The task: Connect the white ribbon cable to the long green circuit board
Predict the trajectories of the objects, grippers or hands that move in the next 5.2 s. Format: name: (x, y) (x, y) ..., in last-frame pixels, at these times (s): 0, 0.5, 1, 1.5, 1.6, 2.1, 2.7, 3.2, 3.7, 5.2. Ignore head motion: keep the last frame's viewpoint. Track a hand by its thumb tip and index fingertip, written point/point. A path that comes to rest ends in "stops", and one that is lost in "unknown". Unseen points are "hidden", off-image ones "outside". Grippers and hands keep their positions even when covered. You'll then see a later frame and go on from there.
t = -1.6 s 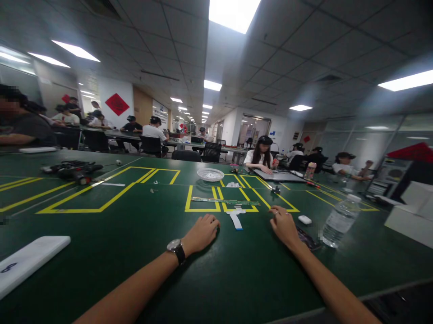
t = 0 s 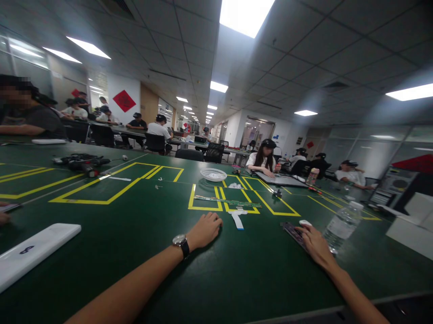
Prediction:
right hand: (303, 234)/(296, 229) (311, 237)/(305, 239) (311, 239)/(306, 244) (305, 235)/(298, 231) (305, 235)/(299, 231) (305, 236)/(296, 231) (309, 236)/(303, 240) (318, 237)/(311, 239) (322, 240)/(315, 240) (311, 238)/(306, 232)

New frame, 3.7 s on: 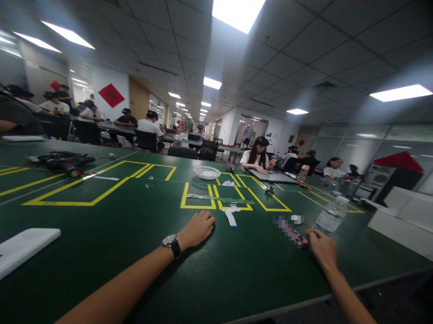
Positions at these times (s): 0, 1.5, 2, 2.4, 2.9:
long green circuit board: (219, 199) (219, 199) (219, 199) (218, 199) (209, 226)
right hand: (311, 234)/(305, 234) (301, 232)/(296, 226) (249, 207)/(246, 202) (220, 200)/(221, 200) (232, 211)/(232, 208)

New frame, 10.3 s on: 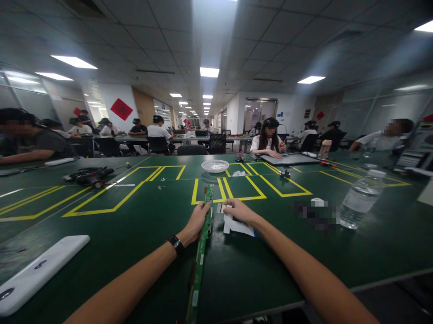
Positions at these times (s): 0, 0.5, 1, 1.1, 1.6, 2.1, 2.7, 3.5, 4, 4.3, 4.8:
long green circuit board: (204, 238) (203, 238) (203, 238) (203, 238) (203, 238) (204, 239) (216, 231) (236, 194) (241, 190) stops
white ribbon cable: (237, 226) (232, 229) (232, 229) (232, 229) (232, 229) (232, 230) (243, 218) (255, 208) stops
left hand: (212, 202)/(211, 205) (213, 203)/(212, 205) (212, 204)/(212, 205) (212, 204)/(212, 206) (213, 204)/(212, 205) (213, 205)/(213, 206) (206, 200)/(207, 197) (200, 201)/(201, 195) (204, 204)/(205, 198) (204, 204)/(205, 199) (205, 207)/(208, 203)
right hand: (224, 211)/(221, 209) (216, 212)/(216, 216) (216, 212)/(217, 216) (217, 212)/(217, 216) (216, 212)/(217, 216) (215, 214)/(217, 218) (229, 202)/(230, 208) (252, 193)/(252, 193) (252, 190)/(254, 182) (261, 189)/(259, 189) (296, 201)/(295, 205)

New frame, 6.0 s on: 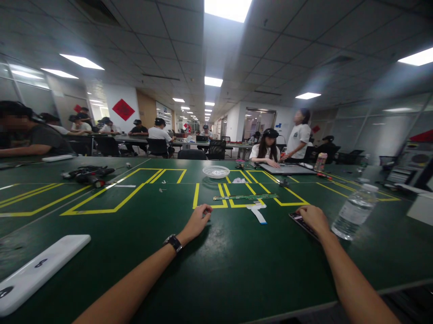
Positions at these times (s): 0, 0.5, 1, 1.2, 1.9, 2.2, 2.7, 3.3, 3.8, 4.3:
right hand: (302, 211)/(297, 213) (305, 213)/(300, 213) (295, 210)/(305, 209) (293, 213)/(303, 209) (298, 218)/(305, 207) (300, 211)/(311, 205) (317, 210)/(314, 210) (313, 213)/(311, 216) (296, 205)/(293, 204) (241, 202)/(241, 197)

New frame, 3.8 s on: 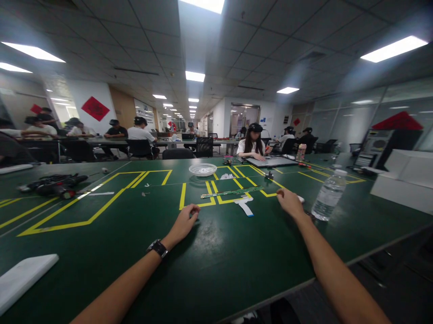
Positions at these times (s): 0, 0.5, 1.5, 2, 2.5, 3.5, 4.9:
long green circuit board: (230, 193) (230, 192) (219, 229) (211, 226) (208, 234) (198, 233) (202, 235)
white ribbon cable: (244, 206) (241, 204) (239, 202) (239, 216) (242, 218) (234, 231) (230, 238)
left hand: (197, 213)/(201, 211) (195, 211)/(198, 209) (222, 223)/(222, 217) (212, 224)/(212, 209) (214, 215)/(213, 211) (203, 209)/(202, 213) (208, 215)/(209, 212)
right hand: (280, 195)/(276, 194) (228, 197)/(228, 192) (238, 203)/(243, 201) (232, 208)/(235, 205) (237, 210)/(237, 204) (216, 215)/(214, 218) (209, 218)/(211, 223)

